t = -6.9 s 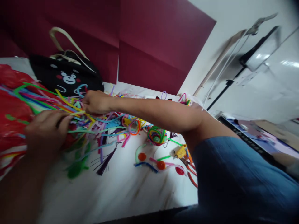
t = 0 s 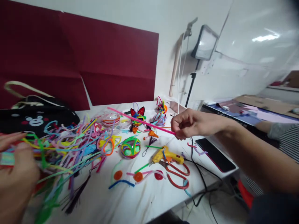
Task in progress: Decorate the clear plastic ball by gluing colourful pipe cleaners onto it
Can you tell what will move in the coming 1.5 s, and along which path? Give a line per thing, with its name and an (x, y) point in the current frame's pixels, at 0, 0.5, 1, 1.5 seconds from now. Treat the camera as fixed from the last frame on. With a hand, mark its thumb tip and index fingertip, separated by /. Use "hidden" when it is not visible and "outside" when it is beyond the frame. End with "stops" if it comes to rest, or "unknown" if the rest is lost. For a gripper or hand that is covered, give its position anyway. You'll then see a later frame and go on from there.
hot pink pipe cleaner: (142, 121) (158, 152) (145, 145) (138, 104)
right hand: (178, 139)/(181, 136) (199, 164)/(201, 160) (177, 158)/(176, 165) (155, 137)/(148, 112)

